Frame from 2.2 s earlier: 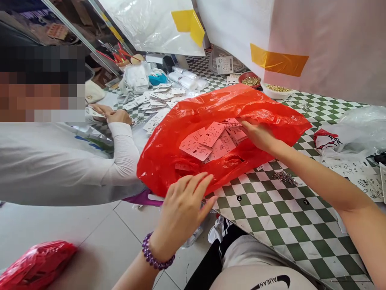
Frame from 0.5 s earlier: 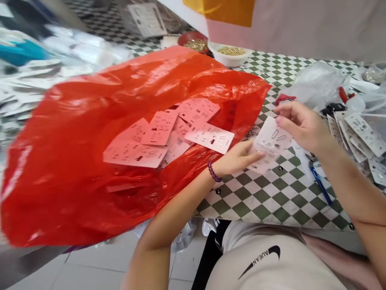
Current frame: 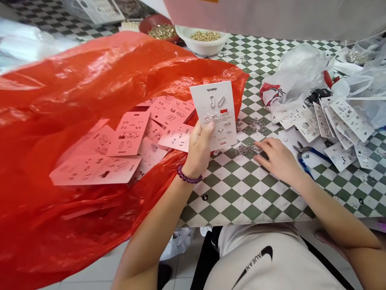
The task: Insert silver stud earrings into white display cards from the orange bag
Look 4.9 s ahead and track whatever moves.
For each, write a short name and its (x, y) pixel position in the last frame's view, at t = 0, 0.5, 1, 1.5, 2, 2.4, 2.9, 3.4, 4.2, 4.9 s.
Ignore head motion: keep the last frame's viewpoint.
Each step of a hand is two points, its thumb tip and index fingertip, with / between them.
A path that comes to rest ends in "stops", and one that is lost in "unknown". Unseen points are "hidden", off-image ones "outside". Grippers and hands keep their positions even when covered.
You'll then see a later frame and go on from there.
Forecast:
white earring display card: (215, 115) (234, 121) (254, 144) (253, 148) (252, 152) (249, 137) (248, 140) (249, 130) (221, 107) (186, 95)
left hand: (211, 121)/(217, 109) (232, 141)/(235, 119) (243, 149)/(250, 137) (244, 148)/(251, 139) (245, 151)/(251, 143) (238, 146)/(246, 131) (242, 140)/(228, 121) (253, 149)/(247, 137) (227, 136)/(225, 133) (206, 121)/(205, 122)
right hand: (255, 154)/(254, 146) (267, 145)/(267, 145) (275, 141)/(270, 140) (271, 144)/(270, 149) (265, 148)/(271, 135) (264, 147)/(267, 139) (270, 145)/(270, 139) (265, 149)/(268, 144) (301, 173)/(317, 149) (250, 124)/(248, 124)

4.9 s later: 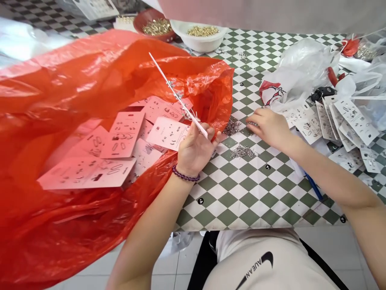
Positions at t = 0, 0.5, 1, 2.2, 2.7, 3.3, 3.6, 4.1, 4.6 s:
white earring display card: (178, 96) (192, 106) (138, 88) (173, 96) (218, 141) (221, 151) (229, 154) (240, 161) (264, 173)
left hand: (200, 123)/(200, 124) (205, 127)/(210, 129) (172, 113)/(174, 117) (199, 123)/(198, 126) (229, 157)/(224, 164) (232, 160)/(226, 167) (238, 167)/(230, 165) (245, 172)/(237, 167) (249, 175)/(247, 169)
right hand: (249, 125)/(247, 124) (242, 122)/(243, 124) (221, 141)/(219, 143) (261, 143)/(258, 146) (240, 159)/(238, 161) (243, 163)/(236, 166) (245, 163)/(237, 164) (248, 162)/(246, 165) (247, 170)/(258, 177)

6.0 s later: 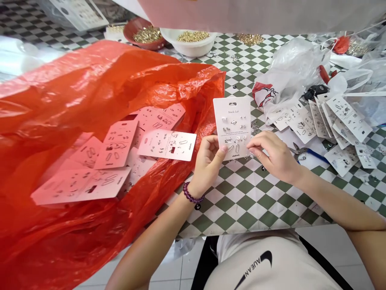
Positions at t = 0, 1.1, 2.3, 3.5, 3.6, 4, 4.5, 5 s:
white earring display card: (233, 127) (233, 133) (197, 119) (212, 140) (214, 139) (214, 142) (217, 143) (219, 146)
left hand: (227, 146)/(223, 143) (239, 156)/(225, 142) (205, 138)/(208, 135) (224, 160)/(219, 160) (225, 160)/(219, 161) (224, 162)/(222, 168) (228, 164)/(231, 168) (228, 164)/(229, 168)
right hand: (253, 148)/(248, 152) (244, 158)/(239, 152) (246, 135)/(246, 137) (234, 159)/(232, 163) (233, 160)/(231, 163) (230, 165)/(227, 166) (233, 165)/(229, 165) (232, 166)/(226, 166)

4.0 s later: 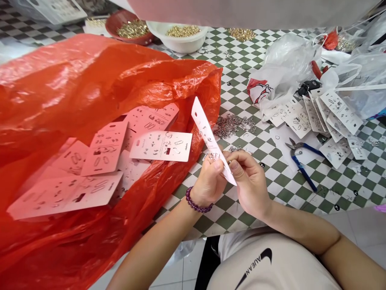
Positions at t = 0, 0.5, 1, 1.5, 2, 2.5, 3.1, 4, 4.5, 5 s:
white earring display card: (211, 140) (215, 141) (217, 144) (227, 151) (241, 152) (241, 142) (263, 170) (233, 145) (191, 123) (195, 119)
left hand: (223, 160)/(221, 166) (227, 162)/(230, 166) (227, 162)/(228, 167) (234, 177)/(231, 167) (246, 182)/(239, 163) (248, 164)/(234, 146) (233, 162)/(238, 158) (223, 153)/(229, 149) (201, 134)/(206, 125) (200, 133)/(205, 128)
right hand: (229, 163)/(226, 165) (232, 162)/(228, 163) (231, 164)/(225, 164) (238, 176)/(236, 180) (245, 182)/(242, 187) (253, 159)/(244, 160) (264, 162)/(259, 157) (274, 157)/(271, 158) (238, 136)/(235, 139) (237, 131)/(231, 132)

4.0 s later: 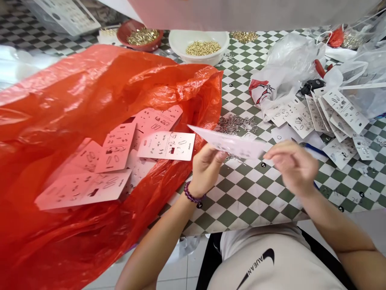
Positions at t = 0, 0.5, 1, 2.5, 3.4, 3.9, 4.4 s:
white earring display card: (232, 145) (193, 124) (197, 120) (198, 119) (213, 150) (218, 154) (223, 159)
left hand: (223, 153)/(229, 149) (202, 134)/(207, 126) (201, 133)/(207, 128) (204, 135)/(210, 131) (225, 159)/(227, 162) unknown
right hand: (273, 156)/(269, 157) (239, 136)/(236, 139) (239, 131)/(233, 132) (233, 133)/(234, 137) (253, 156)/(254, 164) (237, 166)/(238, 174) (235, 167)/(235, 172)

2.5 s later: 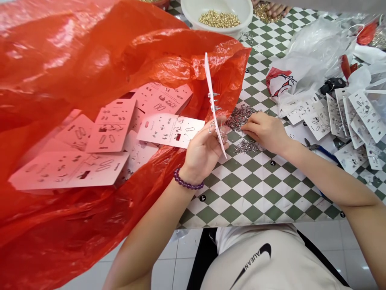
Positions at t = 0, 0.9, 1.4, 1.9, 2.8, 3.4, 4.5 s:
white earring display card: (213, 105) (233, 142) (239, 148) (246, 155) (242, 153) (239, 151) (242, 153)
left hand: (217, 124)/(225, 120) (250, 155)/(245, 157) unknown
right hand: (244, 126)/(244, 131) (274, 154)/(273, 163) (258, 163)/(258, 172) (257, 165)/(255, 170) (259, 167)/(256, 172) (258, 164)/(254, 170) (259, 164)/(255, 168)

